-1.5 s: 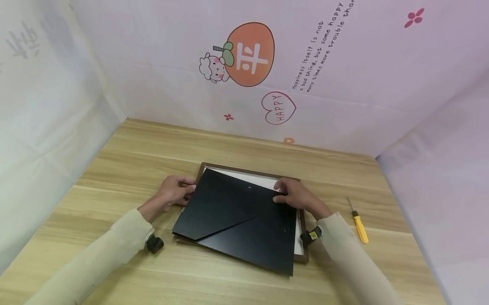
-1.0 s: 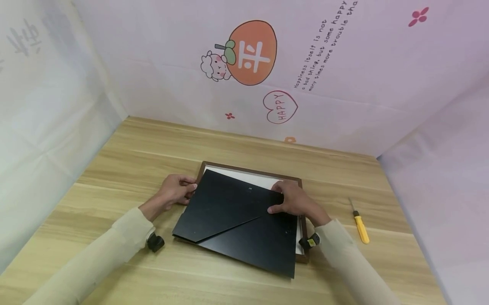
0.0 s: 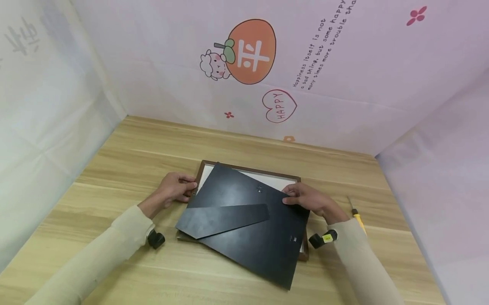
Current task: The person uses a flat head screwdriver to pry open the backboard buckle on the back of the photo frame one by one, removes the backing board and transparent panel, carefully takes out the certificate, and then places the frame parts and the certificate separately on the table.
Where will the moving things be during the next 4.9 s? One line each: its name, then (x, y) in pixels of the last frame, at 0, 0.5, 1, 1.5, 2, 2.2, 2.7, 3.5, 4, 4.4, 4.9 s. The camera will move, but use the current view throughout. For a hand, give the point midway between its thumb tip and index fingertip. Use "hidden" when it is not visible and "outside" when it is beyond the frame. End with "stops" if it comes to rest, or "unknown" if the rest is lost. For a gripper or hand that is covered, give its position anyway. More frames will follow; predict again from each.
black backing board: (248, 221) (262, 214) (287, 199) (315, 193) (324, 200) (320, 205) (316, 209) (317, 210) (315, 210) stops
brown wooden photo frame: (245, 209) (245, 209) (241, 210) (229, 213) (220, 214) (217, 214) (215, 217) stops
left hand: (201, 183) (202, 185) (197, 188) (185, 191) (175, 192) (172, 193) (169, 193) stops
right hand: (287, 200) (304, 200) (327, 201) (352, 209) (357, 220) (355, 223) (356, 226) (357, 231) (355, 234) stops

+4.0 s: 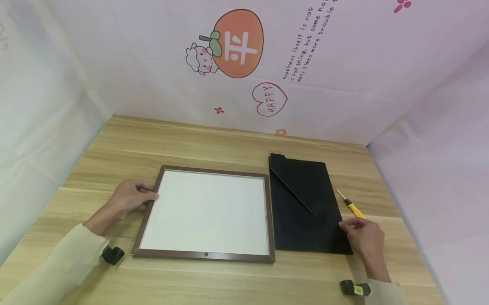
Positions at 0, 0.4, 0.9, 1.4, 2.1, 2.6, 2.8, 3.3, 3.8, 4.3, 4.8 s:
right hand: (348, 224) (347, 223) (347, 223) (328, 208) (252, 224) (239, 239) (237, 243) (232, 244) (237, 244) (249, 230) unknown

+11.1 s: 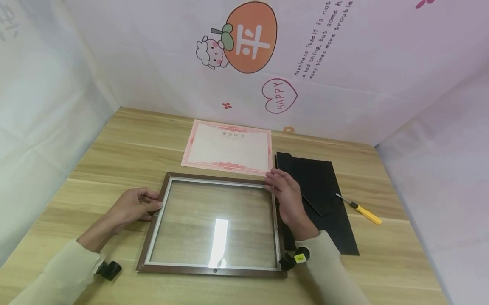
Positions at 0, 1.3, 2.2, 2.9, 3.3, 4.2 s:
left hand: (166, 203) (166, 202) (223, 239) (229, 245) (231, 248) (226, 252)
right hand: (277, 173) (281, 185) stops

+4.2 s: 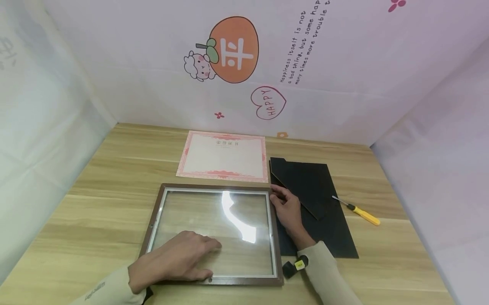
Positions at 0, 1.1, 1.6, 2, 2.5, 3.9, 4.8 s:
transparent panel: (212, 231) (211, 211) (215, 196) (217, 182) (210, 168) (106, 141) (115, 189)
left hand: (221, 261) (209, 226) (202, 204) (197, 194) (180, 175) (83, 141) (99, 162)

